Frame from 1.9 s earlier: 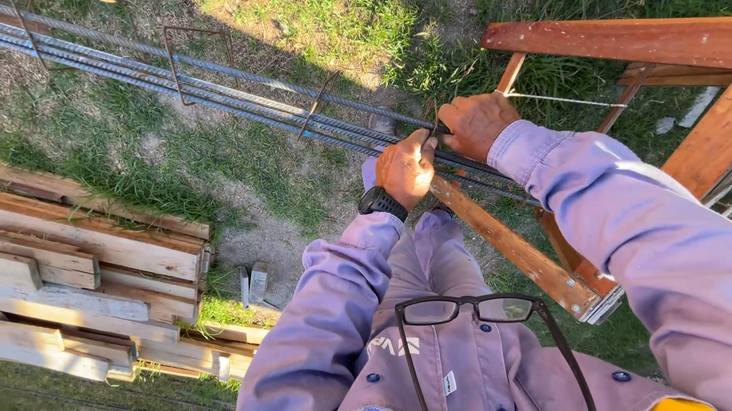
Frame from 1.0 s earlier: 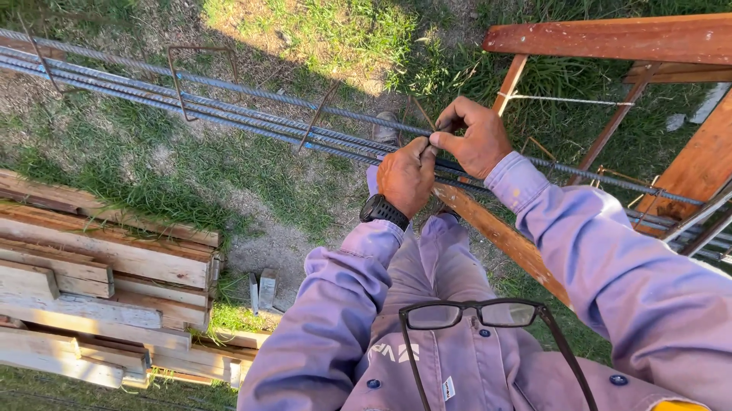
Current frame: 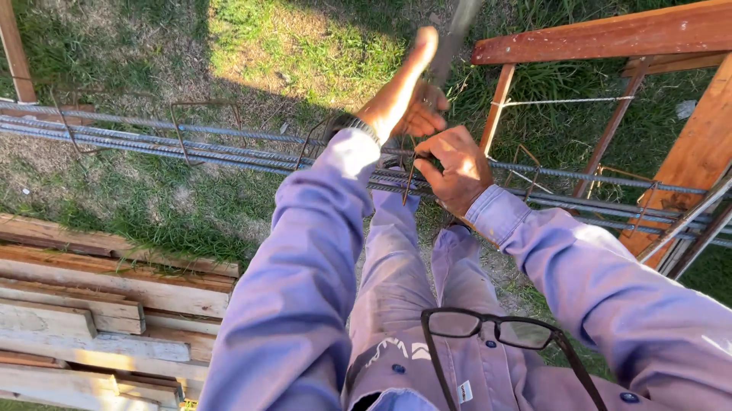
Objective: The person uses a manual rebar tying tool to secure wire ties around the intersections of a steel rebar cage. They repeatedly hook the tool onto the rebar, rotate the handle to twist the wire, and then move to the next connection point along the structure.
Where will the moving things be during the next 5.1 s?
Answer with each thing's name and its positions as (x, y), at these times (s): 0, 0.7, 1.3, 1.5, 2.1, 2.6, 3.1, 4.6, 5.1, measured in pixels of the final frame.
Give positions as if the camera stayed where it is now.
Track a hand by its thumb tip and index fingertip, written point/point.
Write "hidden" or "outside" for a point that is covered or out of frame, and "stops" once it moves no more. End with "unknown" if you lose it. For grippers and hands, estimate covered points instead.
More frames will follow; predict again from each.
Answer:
long steel tying pincers: (693, 231) (693, 231) (693, 231) (693, 231) (693, 231) (695, 208) (698, 210) (513, 131) (491, 121)
bundle of tie wires: (454, 43) hidden hidden hidden (424, 180) (436, 195) hidden (461, 222) (474, 220)
left hand: (420, 36)/(447, 110) (511, 35)/(467, 85) (410, 154)/(424, 159) (408, 159)/(413, 168) (411, 146)/(415, 147) (439, 146)/(447, 165) unknown
right hand: (419, 160)/(420, 151) (418, 135)/(423, 132) (418, 151)/(414, 137) (404, 131)/(425, 117) (670, 192)/(717, 170) (638, 223)/(663, 218) (653, 221)/(674, 223) (542, 148)/(509, 112) (531, 132)/(500, 109)

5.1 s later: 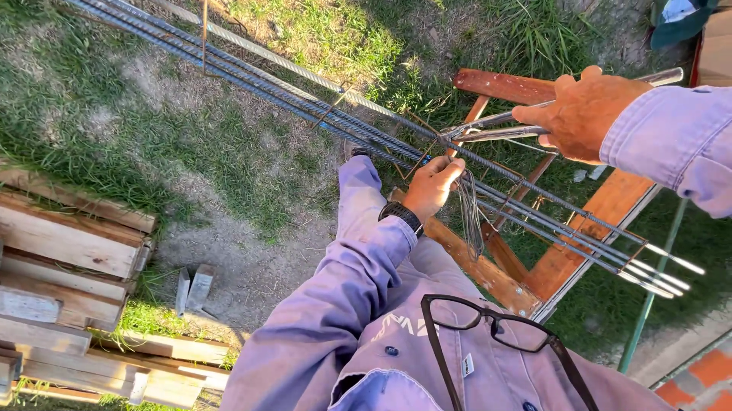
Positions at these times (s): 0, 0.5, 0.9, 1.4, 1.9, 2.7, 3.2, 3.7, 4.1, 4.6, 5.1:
long steel tying pincers: (524, 123) (531, 131) (526, 168) (547, 167) (584, 115) hidden hidden (562, 174) (540, 274) (563, 361) (583, 378)
bundle of tie wires: (468, 208) (477, 216) hidden hidden hidden hidden hidden hidden hidden (549, 359) outside
left hand: (461, 163)/(464, 167) (479, 171)/(464, 196) (505, 168)/(511, 186) (528, 180)/(532, 155) (567, 111)/(547, 103) (574, 134)/(564, 120) (573, 131)/(558, 119) (539, 195)/(549, 165) (499, 261)/(522, 243) (546, 374)/(557, 346) outside/(587, 401)
right hand: (548, 141)/(526, 117) (564, 134)/(591, 123) (530, 205)/(580, 178) (547, 206)/(568, 193) (582, 101)/(585, 92) (573, 78)/(578, 69) (570, 134)/(559, 117) (563, 198)/(568, 200) (526, 301)/(515, 271) (520, 355)/(509, 344) (523, 367)/(519, 364)

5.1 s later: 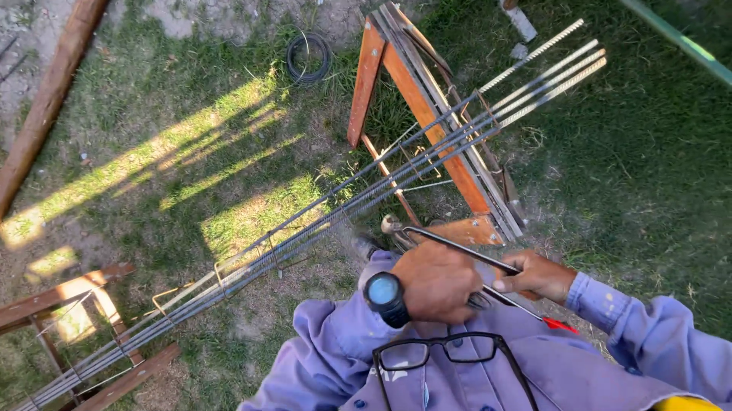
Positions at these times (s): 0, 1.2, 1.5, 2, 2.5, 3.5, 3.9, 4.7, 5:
long steel tying pincers: (478, 269) (478, 148) (469, 140) stops
bundle of tie wires: (475, 300) (298, 281) (314, 255) (347, 302) (303, 348) hidden hidden hidden hidden
single piece of tie wire: hidden hidden hidden (361, 278) (335, 292) (318, 319) hidden hidden hidden
long ribbed steel rebar rod: hidden hidden hidden (268, 271) (268, 271) (268, 271) (268, 271) (338, 236) (337, 242)
left hand: (475, 310)/(454, 296) (281, 270)/(280, 268) (306, 243)/(306, 243) (309, 282)/(312, 286) (268, 302)/(281, 309) (299, 342)/(304, 341) (369, 280)/(373, 276) (397, 200)/(397, 203) (401, 205)/(402, 211)
right hand: (496, 296)/(504, 293) (488, 172)/(498, 160) (393, 258)/(385, 254) (397, 270)/(382, 268) (371, 279)/(359, 277) (349, 301)/(355, 304) (388, 263)/(384, 250) (442, 177)/(437, 170) (436, 189)/(435, 179)

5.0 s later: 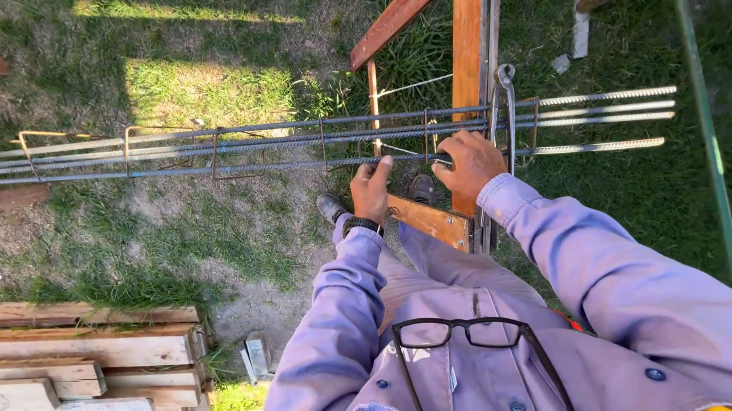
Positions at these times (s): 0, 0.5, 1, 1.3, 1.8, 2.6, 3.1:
left hand: (389, 160)/(386, 167) (390, 195)/(388, 201) (431, 159)/(446, 169) (426, 160)/(431, 165) (421, 161)/(428, 175) (430, 165)/(422, 148) (428, 165)/(425, 146)
right hand: (436, 163)/(440, 151) (420, 156)/(430, 149) (422, 156)/(421, 152) (421, 158)/(426, 158) (422, 158)/(428, 161) (425, 131)/(433, 135) (431, 134)/(442, 145)

